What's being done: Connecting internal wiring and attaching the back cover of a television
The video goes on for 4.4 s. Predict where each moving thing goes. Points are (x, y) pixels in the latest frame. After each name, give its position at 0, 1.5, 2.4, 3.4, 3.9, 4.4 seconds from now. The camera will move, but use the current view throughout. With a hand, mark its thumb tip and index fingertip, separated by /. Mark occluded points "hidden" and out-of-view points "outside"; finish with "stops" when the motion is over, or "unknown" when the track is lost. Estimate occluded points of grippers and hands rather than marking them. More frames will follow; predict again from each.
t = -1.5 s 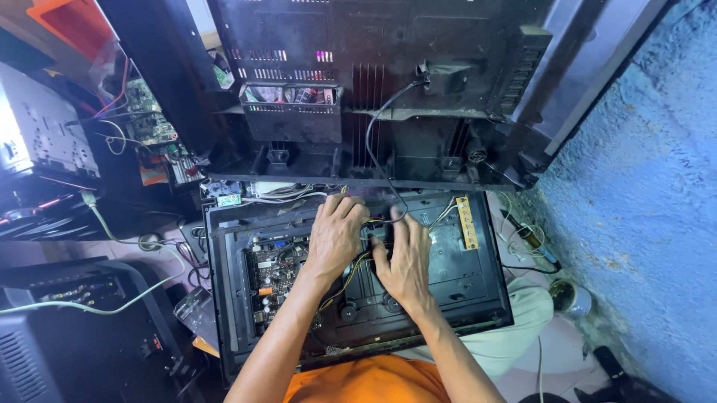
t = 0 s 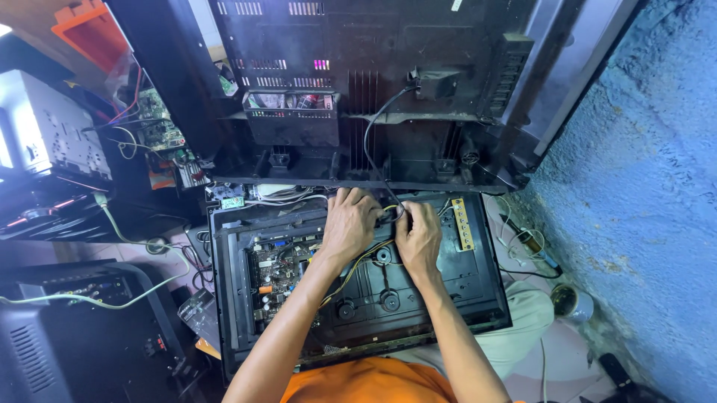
left hand: (381, 212)/(378, 211) (383, 218)/(380, 207) (376, 213)/(377, 208) (327, 234)/(338, 224) (359, 228)/(367, 212) (347, 225)/(357, 209)
right hand: (401, 208)/(402, 206) (409, 226)/(408, 212) (403, 220)/(405, 216) (396, 213)/(399, 215) (398, 217)/(393, 212) (405, 220)/(389, 213)

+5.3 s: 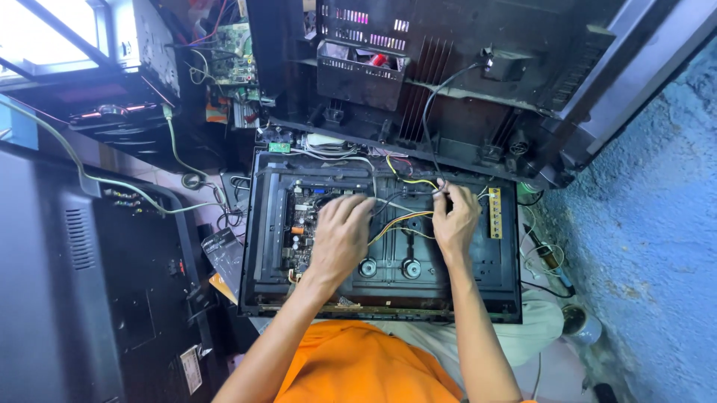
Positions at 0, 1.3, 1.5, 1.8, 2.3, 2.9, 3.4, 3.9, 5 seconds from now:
left hand: (367, 214)/(376, 198) (389, 178)/(411, 169) (392, 178)/(409, 168) (401, 172)/(405, 162) (409, 171)/(411, 172) (409, 176)/(413, 176) (402, 178)/(412, 178) stops
right hand: (437, 195)/(437, 185) (445, 190)/(443, 184) (439, 186)/(440, 183) (448, 185)/(445, 184) (445, 186)/(445, 179) (437, 185)/(440, 185) (435, 198)/(443, 191) (432, 200)/(450, 185) (437, 197)/(455, 183)

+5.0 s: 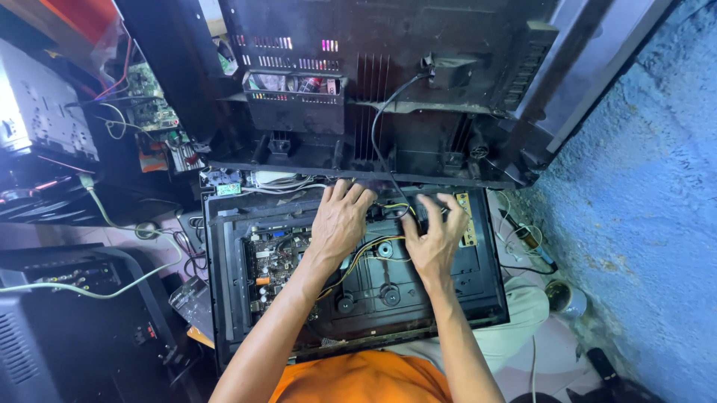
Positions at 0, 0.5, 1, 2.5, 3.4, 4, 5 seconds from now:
yellow, red and black wire bundle: (400, 227) (403, 228) (406, 228) (415, 226) (367, 243) stops
left hand: (361, 207)/(373, 200) (368, 202)/(372, 198) (378, 202)/(373, 201) (378, 213)/(380, 197) (410, 226)/(410, 228) (411, 227)/(412, 222) (408, 238)/(416, 207)
right hand: (403, 214)/(418, 197) (412, 205)/(415, 206) (407, 206)/(414, 204) (414, 203)/(424, 197) (406, 201)/(413, 199) (414, 202)/(414, 195) (422, 203)/(421, 204)

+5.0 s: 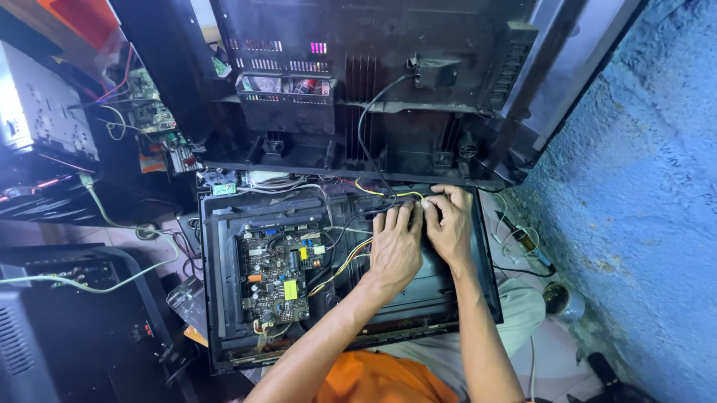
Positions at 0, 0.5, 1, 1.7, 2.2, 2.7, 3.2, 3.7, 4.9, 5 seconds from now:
yellow, red and black wire bundle: (370, 240) (372, 239) (372, 238) (413, 220) (412, 220) (412, 221) (413, 219) (408, 204) (385, 232) (387, 231)
left hand: (411, 236)/(419, 205) (412, 239)/(418, 206) (413, 238)/(419, 207) (374, 203)/(382, 178) (378, 203)/(378, 200) (381, 195)/(376, 192) (379, 196)/(378, 197) (393, 225)/(383, 198) (376, 195)/(377, 190) (376, 198)/(379, 190)
right hand: (426, 202)/(425, 203) (420, 200)/(425, 200) (424, 198)/(427, 201) (422, 198)/(423, 195) (419, 198)/(423, 193) (418, 195)/(424, 194) (422, 203)/(422, 194) (398, 229)/(389, 203) (394, 227)/(392, 211) (394, 228)/(393, 211)

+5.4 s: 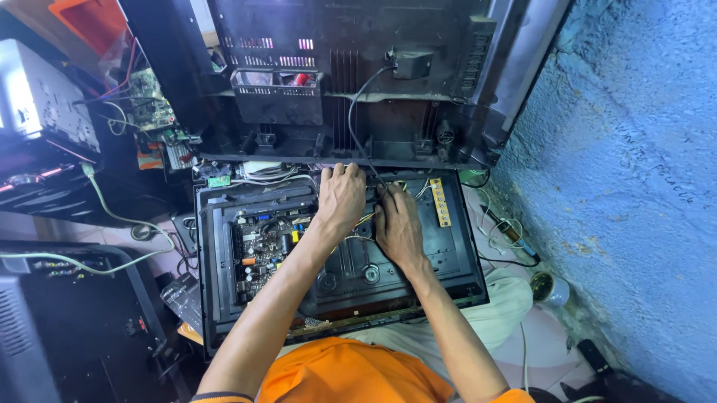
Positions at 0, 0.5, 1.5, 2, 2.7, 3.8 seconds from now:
thin grey-white wire: (365, 237) (365, 237) (379, 241) (380, 234) (382, 221) (400, 233)
left hand: (358, 187)/(360, 181) (353, 202)/(357, 191) (351, 271)/(343, 248) (352, 268)/(342, 246) (354, 265)/(340, 247) (256, 291)/(261, 280)
right hand: (379, 207)/(378, 187) (377, 207)/(378, 188) (378, 246)/(379, 240) (380, 237)/(378, 233) (377, 225)/(372, 210) (394, 244)/(396, 237)

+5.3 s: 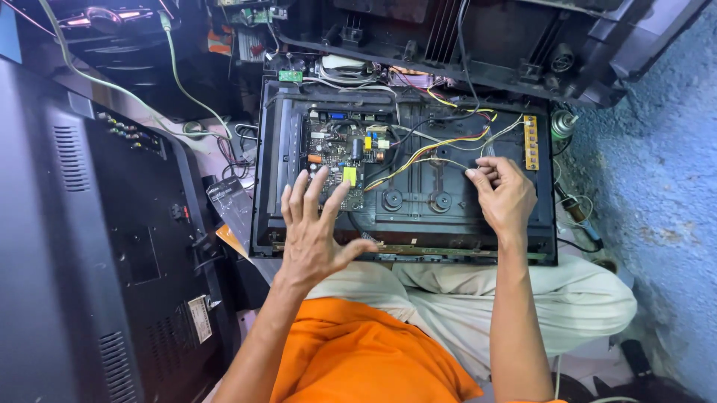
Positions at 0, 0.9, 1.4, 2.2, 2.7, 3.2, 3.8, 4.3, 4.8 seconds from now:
black television back cover: (476, 43) (476, 43) (476, 43) (476, 43) outside outside outside outside outside
thin grey-white wire: (470, 169) (468, 165) (479, 156) stops
left hand: (382, 248)/(349, 181) (367, 219)/(340, 171) (328, 100)/(300, 72) (325, 94)/(301, 77) (319, 95)/(300, 74) (313, 85)/(288, 70) outside (278, 12)/outside (276, 14)/outside
right hand: (468, 171)/(477, 165) (463, 166)/(473, 162) (486, 150)/(485, 150) (641, 94)/(636, 81) (638, 88)/(608, 73) (599, 80)/(600, 76) (592, 76)/(617, 67) (592, 87)/(614, 87) (592, 83)/(610, 80)

